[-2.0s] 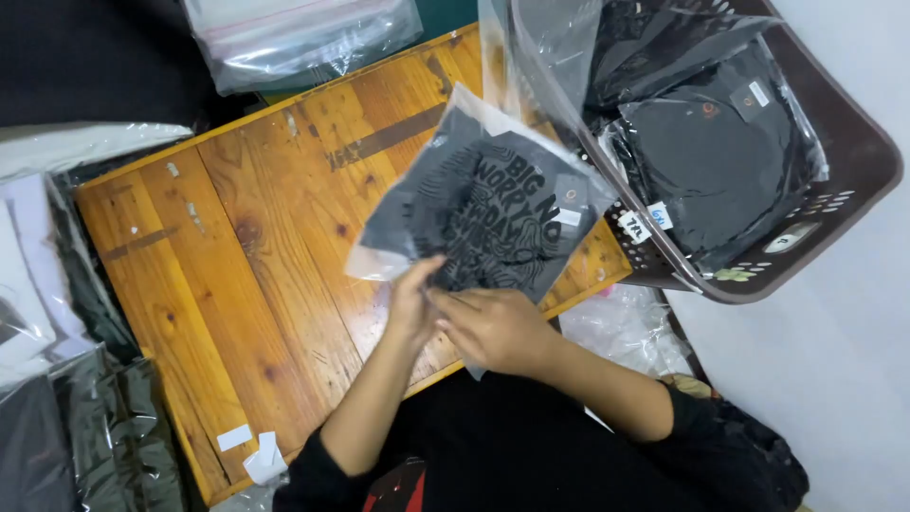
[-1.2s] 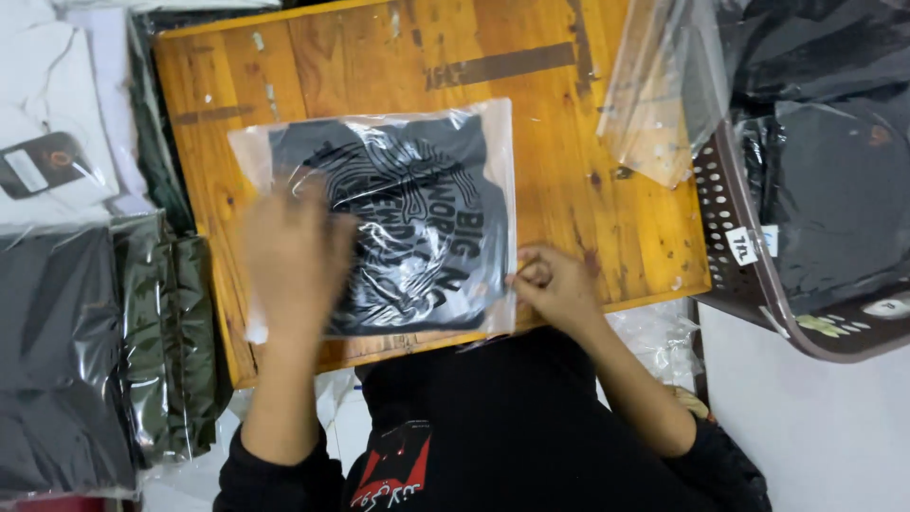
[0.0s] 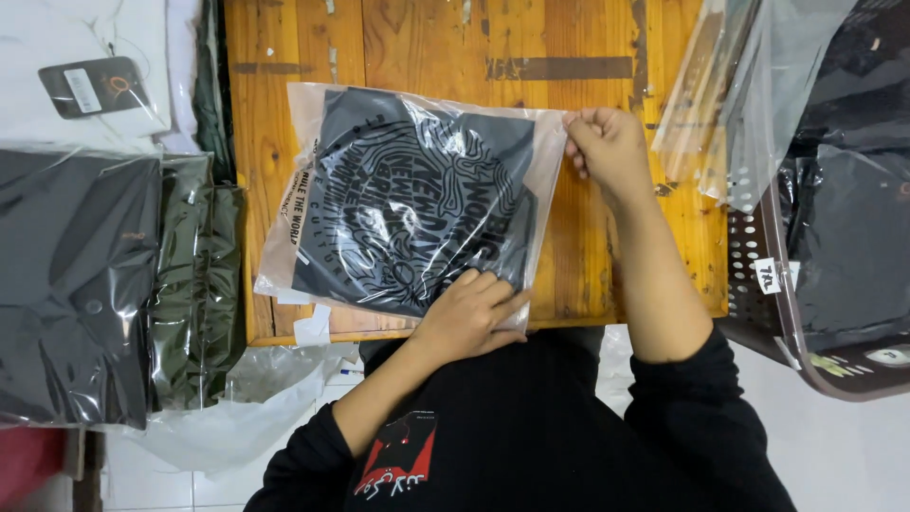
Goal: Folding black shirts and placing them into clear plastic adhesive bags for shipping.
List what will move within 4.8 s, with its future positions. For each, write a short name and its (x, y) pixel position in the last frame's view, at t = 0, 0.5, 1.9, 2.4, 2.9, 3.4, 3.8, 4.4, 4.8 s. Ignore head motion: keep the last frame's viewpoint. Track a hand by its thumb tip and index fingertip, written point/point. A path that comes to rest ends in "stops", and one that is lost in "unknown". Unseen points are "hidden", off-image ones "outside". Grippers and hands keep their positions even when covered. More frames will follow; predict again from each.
frosted zip bag with black print: (412, 202) (415, 204) (418, 199) (412, 201) (415, 205) (408, 208) (385, 214) (396, 242) (367, 266)
black polo shirt with hang tag: (417, 202) (413, 204) (411, 201) (406, 199) (427, 204) (557, 230) (577, 149) (575, 156) (575, 156)
left hand: (525, 336)/(527, 297) (523, 295)/(514, 295) (507, 297)/(503, 299) (504, 307)/(502, 305) (363, 218)/(332, 173) (372, 227)/(332, 185) (354, 248)/(301, 218) (311, 293)/(266, 274) (261, 331)/(238, 317)
right hand: (569, 122)/(565, 124) (539, 253)/(541, 244) (521, 260)/(530, 251) (484, 250)/(490, 231) (470, 234)/(481, 217) (635, 237)/(645, 219) (664, 82)/outside (533, 258)/(564, 226) (520, 285)/(516, 278)

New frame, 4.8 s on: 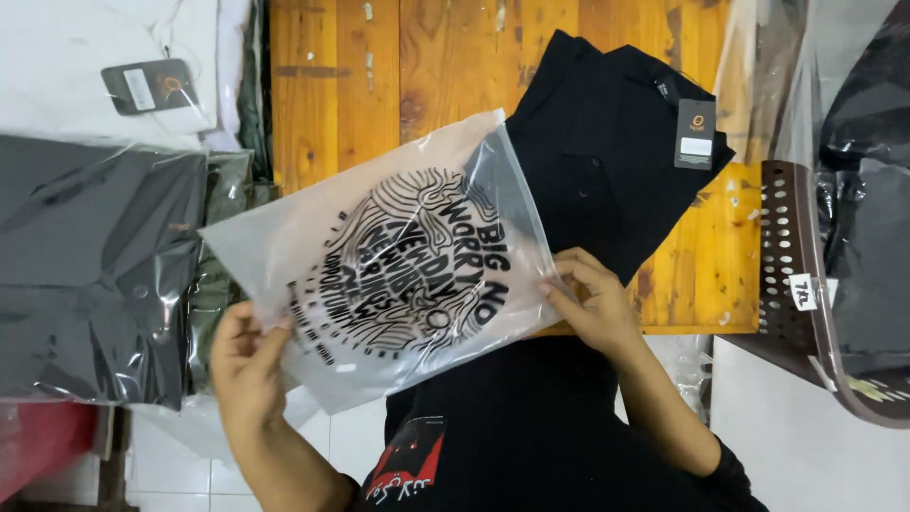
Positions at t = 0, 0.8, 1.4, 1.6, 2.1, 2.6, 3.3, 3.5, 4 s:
frosted zip bag with black print: (391, 263) (229, 468) (297, 423) (313, 390) (343, 370) (369, 377) stops
black polo shirt with hang tag: (597, 164) (597, 164) (597, 164) (597, 164) (597, 164) (597, 164) (544, 197) (558, 202) (557, 199)
left hand: (287, 322)/(266, 307) outside (255, 488)/(245, 487) (292, 437)/(278, 446) (391, 378)/(389, 371) (427, 345)/(423, 337) (486, 324)/(484, 305) (450, 253)/(438, 234) (442, 165)/(436, 163)
right hand: (541, 288)/(537, 281) (385, 429)/(388, 422) (351, 359)/(356, 354) (325, 327)/(337, 322) (373, 355)/(370, 345) (537, 296)/(552, 259) (655, 275)/(622, 245) (555, 324)/(549, 298) (522, 328)/(518, 330)

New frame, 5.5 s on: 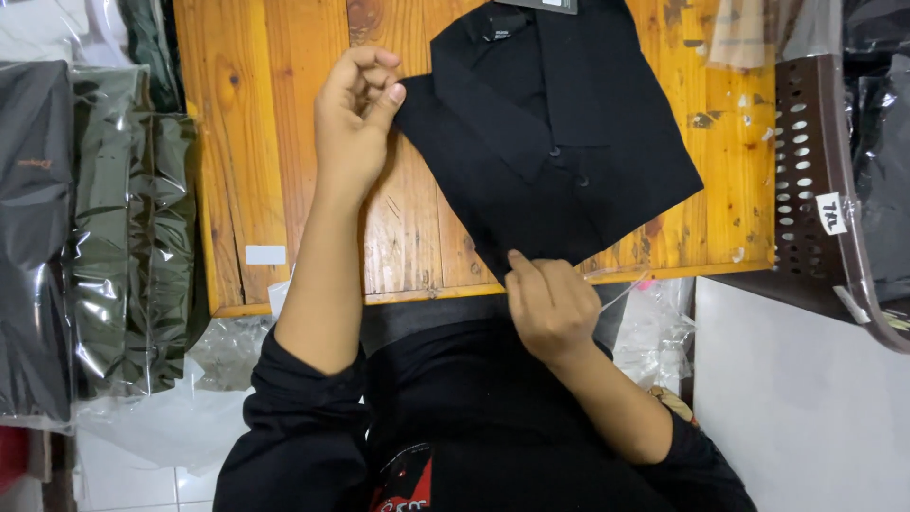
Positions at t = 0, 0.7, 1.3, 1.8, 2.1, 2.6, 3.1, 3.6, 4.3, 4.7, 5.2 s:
black polo shirt with hang tag: (547, 142) (545, 145) (546, 146) (552, 146) (548, 145) (537, 137) (537, 142) (528, 139) (532, 142) (537, 139) (540, 143)
left hand: (398, 87)/(395, 66) (406, 86)/(401, 69) (410, 86)/(410, 71) (393, 114)/(410, 95) (404, 114)/(408, 110) (581, 258)/(572, 165) (484, 183)/(416, 122) (451, 173)/(381, 112) (417, 159)/(385, 119) (425, 164)/(378, 119) (517, 248)/(521, 168)
right hand: (525, 253)/(515, 258) (522, 255)/(519, 243) (497, 256)/(522, 222) (504, 255)/(509, 282) (499, 285)/(495, 270) (581, 189)/(621, 128) (562, 189)/(597, 125) (543, 37)/outside (548, 141)/(566, 117) (552, 178)/(564, 146) (607, 185)/(641, 136)

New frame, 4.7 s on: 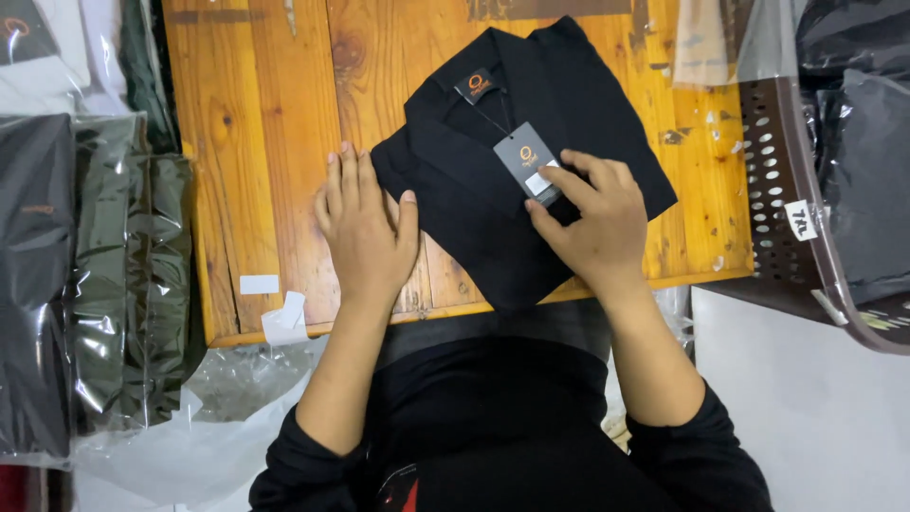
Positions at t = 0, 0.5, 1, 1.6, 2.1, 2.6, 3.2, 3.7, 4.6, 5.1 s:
clear plastic adhesive bag: (737, 43) (737, 43) outside outside (551, 134) (451, 196) (420, 219) (490, 268) (523, 207) (543, 236)
left hand: (411, 193)/(366, 153) (503, 269)/(502, 193) (488, 252)/(477, 185) (445, 212)/(409, 155) (470, 223)/(433, 170) (379, 248)/(339, 201) (108, 220)/(313, 246) (327, 257)/(323, 251) (394, 338)/(399, 310) (462, 346)/(473, 325)
right hand: (534, 200)/(542, 170) (586, 205)/(614, 158) (707, 40)/(711, 19) (785, 24)/outside (422, 338)/(392, 306) (548, 237)/(538, 192) (608, 185)/(581, 187) (680, 191)/(674, 184) (698, 236)/(669, 196) (531, 57)/(522, 39)

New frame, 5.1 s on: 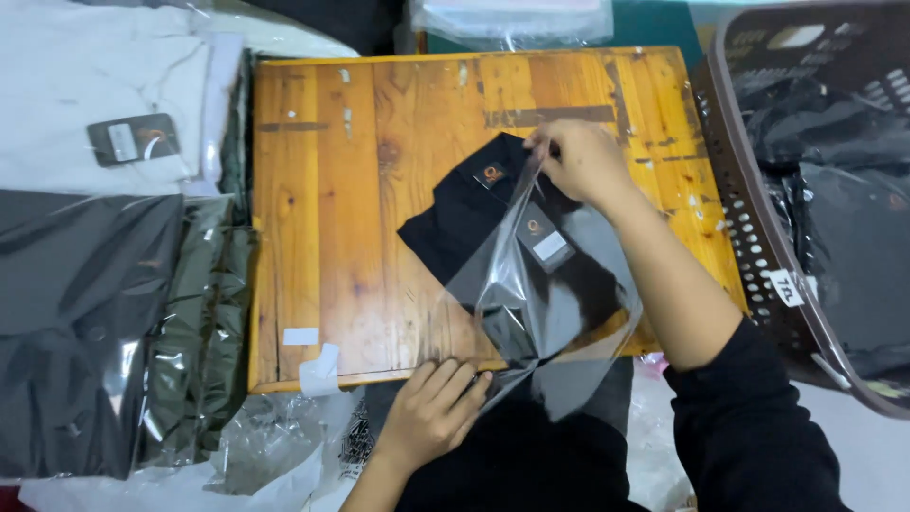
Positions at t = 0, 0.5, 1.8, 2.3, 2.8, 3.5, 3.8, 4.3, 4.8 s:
black polo shirt with hang tag: (523, 249) (523, 249) (523, 249) (523, 249) (523, 249) (523, 249) (523, 249) (537, 238) (588, 281)
clear plastic adhesive bag: (547, 292) (322, 142) (594, 175) (638, 209) (566, 185) (373, 191) (368, 188) (363, 188) (357, 186)
left hand: (478, 396)/(488, 376) (343, 209)/(298, 158) (550, 279)/(563, 269) (597, 257)/(597, 209) (482, 161)/(465, 121) (469, 310)/(456, 243) (454, 280)/(452, 236) (421, 253)/(426, 219) (423, 260)/(415, 213)
right hand: (535, 155)/(527, 142) (422, 73)/(409, 31) (602, 265)/(603, 247) (624, 312)/(618, 313) (635, 289)/(609, 279) (463, 270)/(441, 256) (607, 201)/(615, 172) (573, 165)/(595, 185) (630, 211)/(644, 216)

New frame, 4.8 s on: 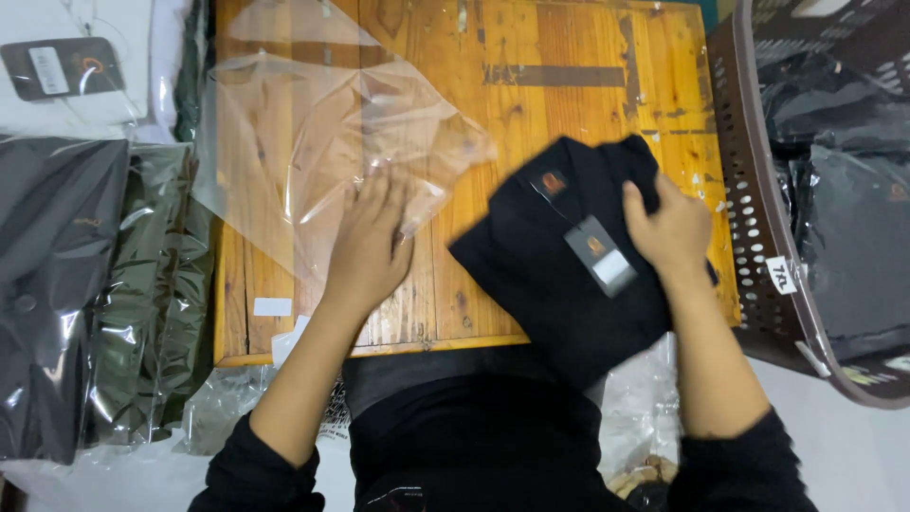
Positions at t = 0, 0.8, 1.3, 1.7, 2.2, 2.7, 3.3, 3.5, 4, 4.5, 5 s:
black polo shirt with hang tag: (583, 260) (549, 296) (551, 253) (540, 266) (528, 292) (527, 234) (518, 227) (520, 222) (523, 218) (519, 219) (517, 214)
clear plastic adhesive bag: (338, 142) (379, 123) (374, 128) (367, 125) (378, 127) (371, 139) (378, 155) (380, 161) (376, 153) (379, 155) (384, 150)
left hand: (410, 230)/(403, 177) (488, 229)/(477, 170) (488, 237)/(474, 179) (465, 203)/(468, 159) (462, 211)/(471, 168) (486, 244)/(474, 175) (423, 314)/(403, 267) (410, 299)/(401, 282) (396, 279)/(396, 278) (404, 286)/(405, 287) (410, 286)/(408, 286)
right hand: (632, 187)/(646, 193) (512, 199)/(525, 208) (543, 145)/(563, 150) (539, 180)/(563, 194) (501, 207)/(513, 202) (538, 124)/(560, 136) (463, 324)/(474, 280) (452, 298)/(445, 273) (439, 271)/(436, 249) (421, 291)/(417, 277) (448, 320)/(436, 291)

